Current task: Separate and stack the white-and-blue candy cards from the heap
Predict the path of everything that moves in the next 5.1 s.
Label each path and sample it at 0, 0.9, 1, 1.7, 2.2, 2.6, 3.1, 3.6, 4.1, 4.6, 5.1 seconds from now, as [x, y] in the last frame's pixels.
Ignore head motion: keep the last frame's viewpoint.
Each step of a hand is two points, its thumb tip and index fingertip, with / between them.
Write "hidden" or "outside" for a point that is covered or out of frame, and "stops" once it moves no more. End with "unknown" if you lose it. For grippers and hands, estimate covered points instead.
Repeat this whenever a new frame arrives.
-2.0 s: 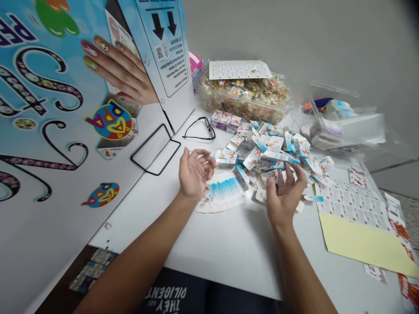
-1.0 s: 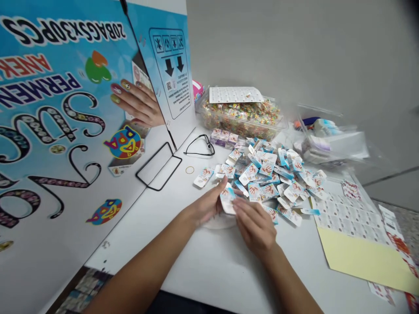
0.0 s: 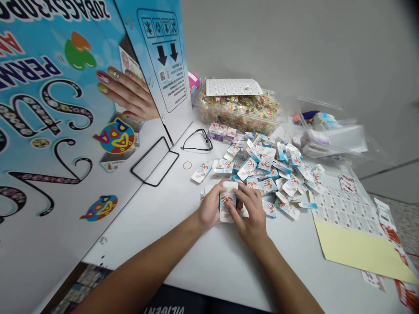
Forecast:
white-and-blue candy card: hidden hidden hidden [206, 207] [210, 212] [258, 189] [227, 197] [228, 221] [233, 221] [232, 201] [228, 214]
left hand: [231, 187]/[239, 184] [222, 178]/[239, 186] [221, 177]/[238, 184] [179, 159]/[198, 164] [189, 161]/[203, 166] [206, 163]/[210, 178] [240, 194]/[238, 207] [244, 227]/[240, 236] [251, 228]/[244, 234] [227, 181]/[244, 196] [232, 188]/[242, 207]
right hand: [231, 203]/[234, 191] [234, 203]/[234, 203] [232, 205]/[231, 205] [243, 198]/[244, 195] [214, 224]/[212, 222] [248, 210]/[246, 204] [232, 221]/[236, 201] [232, 230]/[234, 213] [241, 230]/[246, 226] [236, 208]/[240, 193] [237, 206]/[236, 204]

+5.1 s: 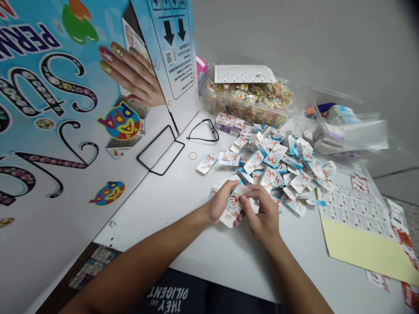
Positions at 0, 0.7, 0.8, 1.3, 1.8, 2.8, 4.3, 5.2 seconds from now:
white-and-blue candy card: [233, 206] [235, 206] [232, 205] [271, 180] hidden hidden hidden hidden
white-and-blue candy card: hidden hidden hidden hidden [215, 204] [235, 206] hidden hidden
left hand: [238, 180]/[247, 200] [235, 175]/[248, 192] [235, 172]/[249, 190] [217, 160]/[226, 180] [195, 148]/[210, 165] [237, 216]/[242, 213] unknown
right hand: [243, 198]/[242, 196] [241, 199]/[234, 194] [237, 202]/[233, 190] [290, 184]/[297, 174] [216, 218]/[212, 205] [237, 214]/[244, 187] unknown

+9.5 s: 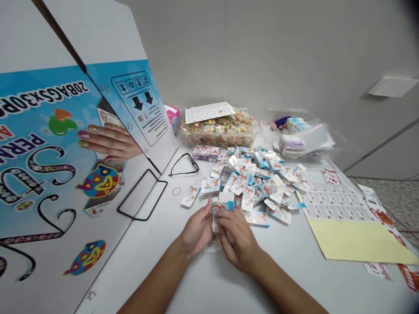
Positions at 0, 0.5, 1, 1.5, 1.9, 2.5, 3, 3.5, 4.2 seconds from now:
white-and-blue candy card: [223, 211] [222, 215] [224, 227] [221, 215] [212, 222] [215, 223] [218, 228] [219, 226] [232, 210]
left hand: [214, 198]/[229, 201] [223, 206]/[230, 211] [236, 228]/[239, 224] [222, 205]/[230, 216] [213, 204]/[220, 204] [214, 196]/[228, 211] [218, 202]/[235, 214] [217, 200]/[232, 208] [233, 214]/[233, 205]
right hand: [222, 233]/[213, 224] [224, 221]/[223, 203] [233, 221]/[230, 222] [224, 226]/[227, 205] [218, 231]/[217, 206] [220, 230]/[215, 212] [225, 219]/[220, 217] [226, 223]/[219, 216] [243, 205]/[244, 200]

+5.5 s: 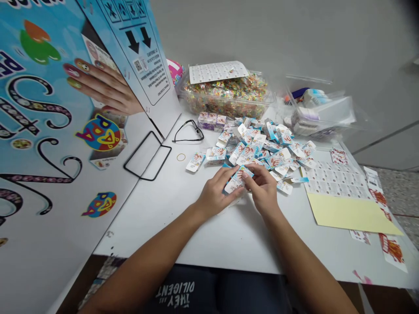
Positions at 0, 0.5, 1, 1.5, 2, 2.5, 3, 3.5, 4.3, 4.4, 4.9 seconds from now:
white-and-blue candy card: hidden [215, 202] [218, 197] [223, 184] [226, 187] [226, 182] [219, 187] [216, 195] [217, 196] [219, 192] hidden
left hand: [242, 190]/[240, 167] [189, 154]/[202, 156] [199, 152]/[209, 160] [224, 165]/[233, 180] [221, 167]/[240, 183] [233, 179]/[227, 196] [215, 171]/[230, 185] [214, 163]/[234, 186] [213, 162]/[235, 183] [211, 161]/[234, 177] [213, 166]/[214, 170]
right hand: [244, 175]/[245, 168] [258, 168]/[257, 160] [222, 198]/[215, 195] [221, 203]/[213, 194] [230, 194]/[226, 187] [231, 191]/[229, 194] [229, 190]/[228, 177] [228, 188]/[224, 184] [224, 193]/[224, 192] [223, 191]/[226, 187] [236, 178]/[239, 186]

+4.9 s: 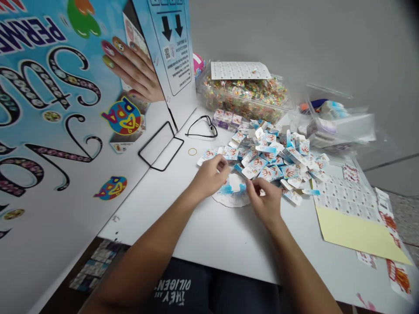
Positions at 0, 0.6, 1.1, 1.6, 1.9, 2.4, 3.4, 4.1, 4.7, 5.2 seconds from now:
stack of flat white-and-blue candy cards: [232, 191] [231, 191] [235, 188] [236, 191] [236, 193] [231, 195] [225, 200] [227, 203] [230, 208] [230, 208]
white-and-blue candy card: hidden hidden hidden hidden hidden hidden [227, 199] [264, 181] [238, 177] [236, 188]
folded white-and-blue candy card: [206, 157] [206, 157] [206, 157] [206, 153] [219, 154] [231, 160] [222, 159] stops
left hand: [228, 166]/[228, 169] [235, 184]/[228, 174] [232, 179]/[232, 173] [226, 165]/[215, 153] [233, 167]/[230, 156] [226, 152]/[234, 157] [208, 140]/[218, 153] [234, 159]/[237, 182] [250, 195]/[243, 192] [235, 175]/[242, 194]
right hand: [250, 181]/[252, 189] [239, 188]/[242, 179] [231, 189]/[238, 177] [235, 191]/[239, 179] [234, 193]/[238, 184] [229, 193]/[234, 181] [227, 224]/[221, 199] [258, 195]/[256, 183] [235, 207]/[242, 177] [243, 193]/[244, 183]

